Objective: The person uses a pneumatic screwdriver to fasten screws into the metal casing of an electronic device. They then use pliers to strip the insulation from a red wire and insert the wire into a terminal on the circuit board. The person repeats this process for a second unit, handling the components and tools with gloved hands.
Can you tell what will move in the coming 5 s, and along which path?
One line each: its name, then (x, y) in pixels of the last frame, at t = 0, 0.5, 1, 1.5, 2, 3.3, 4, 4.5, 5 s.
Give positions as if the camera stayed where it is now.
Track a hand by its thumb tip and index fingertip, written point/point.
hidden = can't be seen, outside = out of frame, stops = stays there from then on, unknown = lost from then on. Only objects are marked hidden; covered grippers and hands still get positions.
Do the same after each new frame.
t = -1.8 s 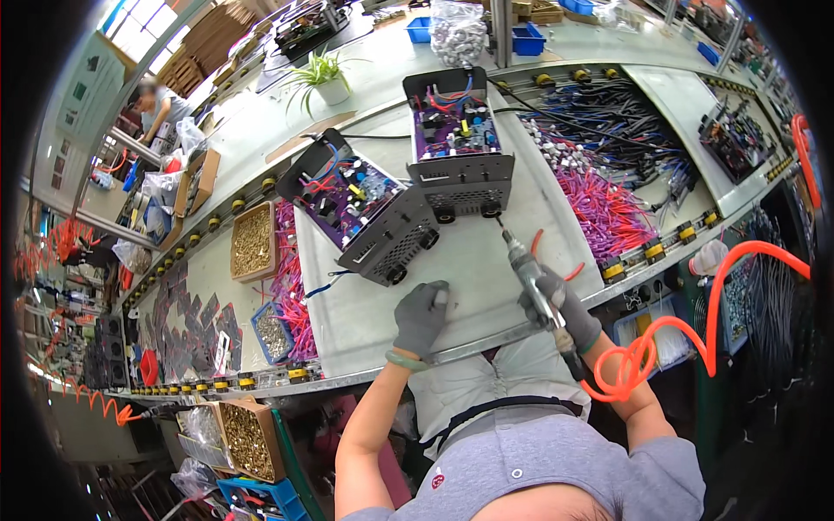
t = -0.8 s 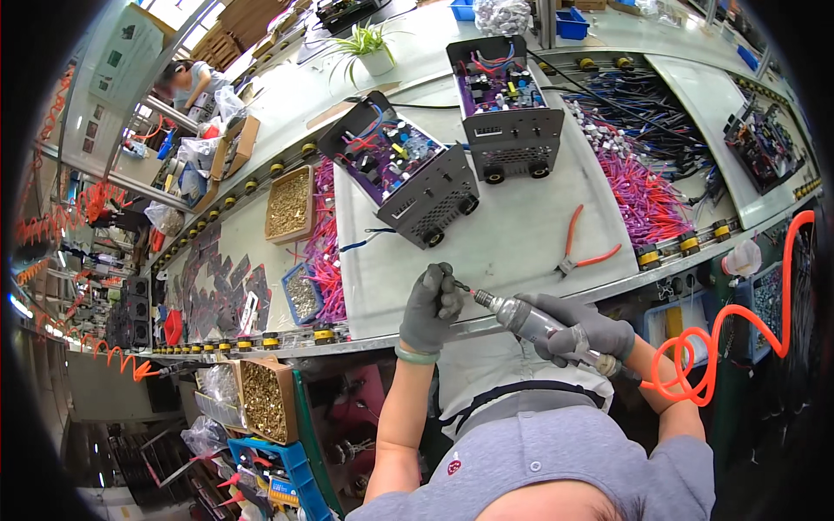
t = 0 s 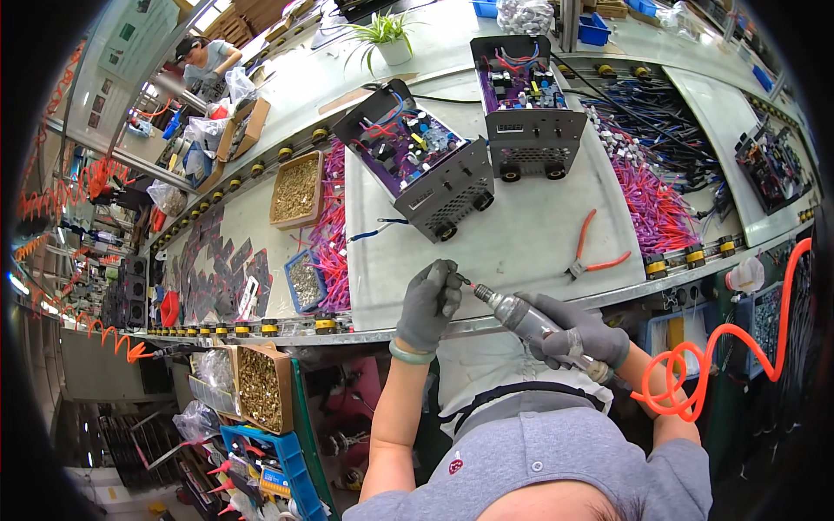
pneumatic screwdriver: (545, 333) (541, 335) (520, 328) (513, 317) (494, 306) (534, 330) (533, 327) (538, 330) (505, 277)
black metal chassis with purple circuit board: (416, 162) (416, 162) (416, 162) (416, 162) (417, 158) (383, 170) (383, 170) (383, 170) (380, 163)
left hand: (438, 263)/(454, 268) (446, 261)/(456, 269) (425, 254)/(438, 266) (409, 243)/(429, 253) (389, 194)/(407, 193) (376, 257)/(381, 248) (435, 259)/(446, 265) (450, 246)/(460, 262) (424, 162)/(399, 149)
right hand: (543, 351)/(515, 309) (530, 349)/(511, 301) (505, 345)/(489, 285) (502, 320)/(474, 284) (480, 299)/(463, 256) (511, 329)/(499, 306) (520, 334)/(498, 292) (519, 336)/(504, 286) (488, 258)/(473, 228)

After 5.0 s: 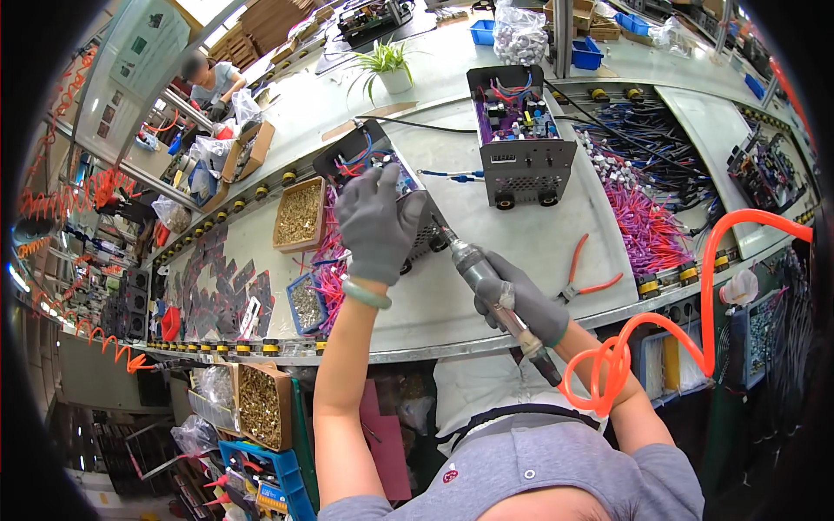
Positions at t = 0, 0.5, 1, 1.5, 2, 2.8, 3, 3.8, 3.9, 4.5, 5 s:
pneumatic screwdriver: (498, 302) (485, 303) (569, 356) (560, 357) (556, 345) (556, 320) (550, 319) (574, 301) (571, 297) (545, 286) (541, 287)
left hand: (420, 193)/(397, 180) (422, 195)/(407, 187) (474, 320)/(476, 315) (475, 291)/(477, 292) (476, 259)/(484, 267) (486, 226)/(491, 240) (490, 218)/(496, 232) (482, 175)/(495, 179) (482, 163)/(496, 172) (488, 156)/(501, 161) (487, 156)/(502, 162)
right hand: (481, 285)/(468, 256) (469, 280)/(457, 260) (560, 363)/(546, 325) (547, 369)/(532, 327) (542, 353)/(526, 307) (544, 310)/(525, 279) (535, 311)/(529, 274) (563, 285)/(553, 253) (561, 278)/(551, 252) (533, 258)/(529, 247) (529, 257)/(525, 249)

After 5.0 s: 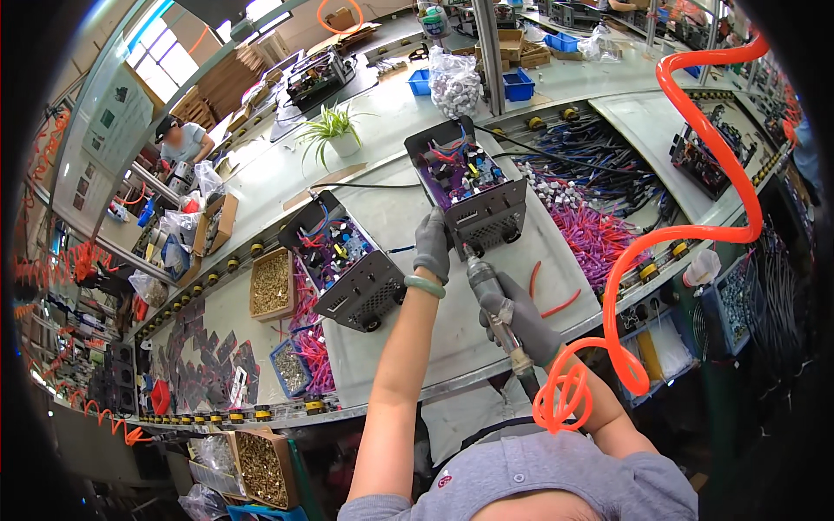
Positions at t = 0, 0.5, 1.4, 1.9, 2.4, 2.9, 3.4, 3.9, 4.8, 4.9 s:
pneumatic screwdriver: (500, 319) (500, 320) (471, 321) (491, 320) (540, 361) (532, 367) (544, 358) (565, 347) (568, 277) (567, 275)
left hand: (435, 206)/(450, 209) (435, 205)/(450, 210) (430, 207)/(448, 212) (435, 205)/(451, 208) (442, 293)/(447, 289) (449, 336)/(459, 335) (454, 313)/(466, 315) (485, 289)/(492, 297) (512, 189)/(498, 173) (510, 190)/(497, 176)
right hand: (484, 295)/(481, 287) (480, 295)/(480, 287) (459, 306)/(465, 282) (478, 294)/(470, 280) (535, 374)/(518, 350) (530, 387)/(510, 367) (539, 385)/(517, 358) (550, 356)/(531, 336) (548, 271)/(539, 262) (548, 269)/(538, 260)

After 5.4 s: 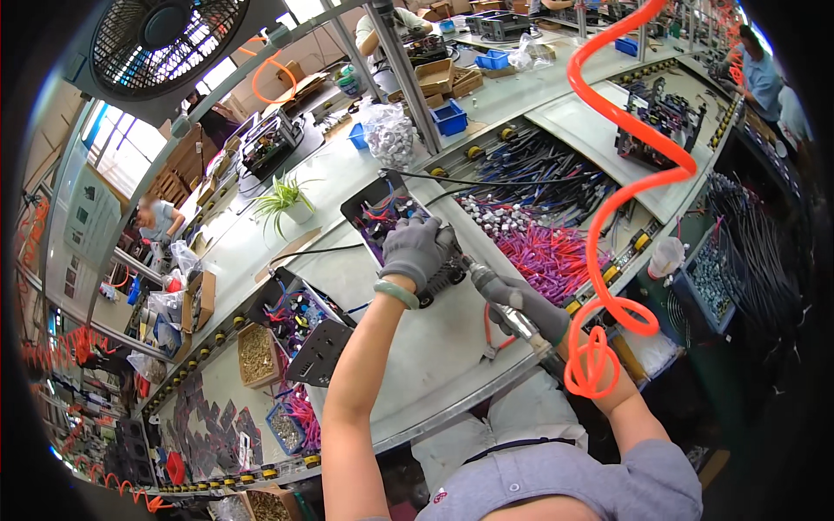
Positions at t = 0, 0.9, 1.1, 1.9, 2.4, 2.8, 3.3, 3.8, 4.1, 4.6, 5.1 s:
pneumatic screwdriver: (508, 307) (660, 369) (644, 355) (709, 341) (713, 276) (706, 275) stops
black metal chassis with purple circuit board: (403, 237) (419, 228) (417, 229) stops
red-handled pliers: (493, 339) (493, 339) (493, 339) (493, 339) (493, 339) (493, 339) (493, 339) (493, 339) (501, 321) (512, 299) hidden
large pale conveyor tray: (401, 330) (401, 330) (401, 330) (401, 330) (401, 330) (401, 330) (401, 330) (401, 330) (401, 330) (394, 323) (311, 344)
left hand: (455, 229)/(442, 222) (452, 236)/(432, 210) (449, 231)/(431, 203) (431, 379)/(431, 364) (435, 378)/(431, 375) (405, 374)/(404, 371) (395, 400)/(399, 391) (398, 395)/(398, 388) (277, 427)/(279, 420) (321, 446)/(312, 442) (323, 436)/(313, 434)
right hand: (494, 283)/(490, 293) (644, 347)/(636, 345) (644, 338)/(637, 336) (709, 323)/(700, 326) (722, 274)/(719, 266) (500, 362)/(488, 349) (428, 383)/(425, 380) (443, 380)/(421, 356) (508, 314)/(499, 282) (490, 298)/(502, 269) (400, 388)/(379, 372)

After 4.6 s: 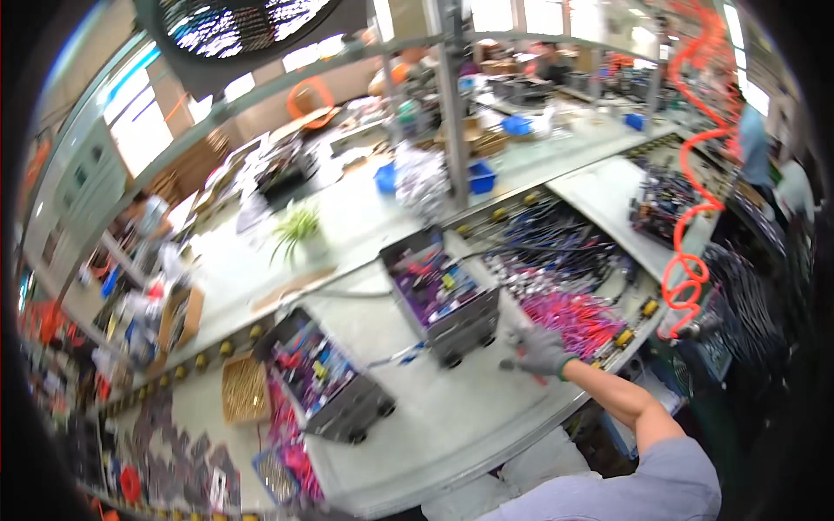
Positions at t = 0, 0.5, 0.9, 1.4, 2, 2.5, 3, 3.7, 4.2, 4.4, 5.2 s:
red-handled pliers: (529, 365) hidden hidden hidden hidden (540, 408) (566, 361) (590, 310) (590, 361) (572, 372) (473, 427)
large pale conveyor tray: (417, 384) (307, 398) (159, 453) stops
large pale conveyor tray: (632, 206) (632, 206) (632, 206) (621, 219) (606, 238) (527, 313) (474, 350) stops
black metal chassis with purple circuit board: (665, 215) (665, 215) (665, 215) (665, 215) (665, 215) (665, 215) (428, 360) (432, 375) (430, 370) (436, 375) (436, 375)
black metal chassis with purple circuit board: (678, 190) (678, 190) (678, 190) (678, 190) (678, 190) (678, 190) (531, 286) (548, 284) (556, 294) stops
left hand: (319, 505)/(307, 500) (320, 494)/(306, 491) (322, 495)/(309, 493) (317, 507)/(299, 504) (322, 489)/(313, 489) (385, 404)/(369, 384) (361, 353)/(368, 341) (405, 420)/(387, 412) (407, 418)/(388, 410) (430, 452)/(402, 443) (440, 433)/(426, 425)
right hand: (508, 363)/(518, 336) (410, 449)/(386, 431) (537, 254)/(524, 250) (646, 272)/(647, 273) (605, 310)/(608, 305) (527, 420)/(526, 402) (540, 337)/(578, 314) (581, 311)/(585, 292) (578, 368)/(584, 344) (565, 380)/(569, 368) (483, 442)/(477, 415)

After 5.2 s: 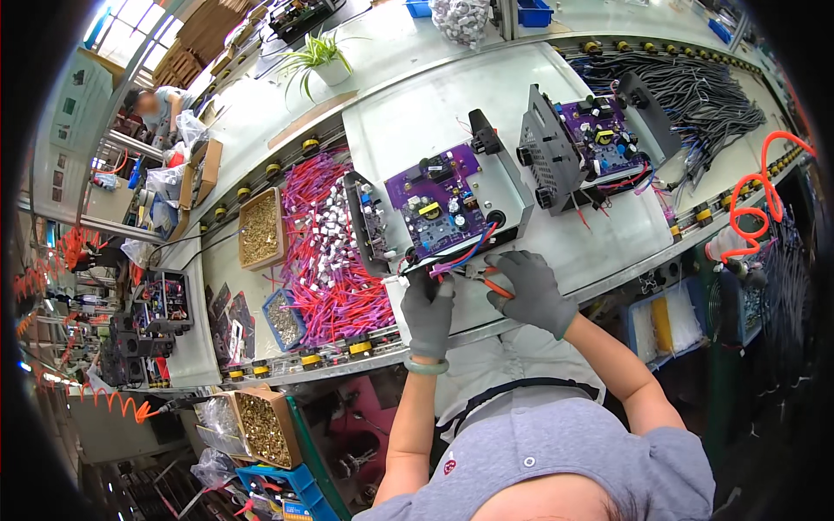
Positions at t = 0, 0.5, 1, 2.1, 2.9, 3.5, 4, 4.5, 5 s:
red-handled pliers: (483, 277) (479, 316) (614, 251) (607, 239) (568, 247) stops
left hand: (447, 279)/(434, 267) (451, 294)/(453, 271) (509, 263)/(524, 265) (569, 248)/(571, 264) (327, 235)/(330, 229) (425, 173)/(415, 169) (442, 149)/(439, 165) (439, 144)/(431, 151) (436, 145)/(434, 148)
right hand: (492, 297)/(491, 263) (481, 314)/(465, 325) (611, 268)/(618, 255) (611, 260)/(612, 234) (449, 115)/(459, 102) (437, 162)/(429, 157) (447, 157)/(447, 155) (452, 143)/(446, 143) (452, 145)/(449, 146)

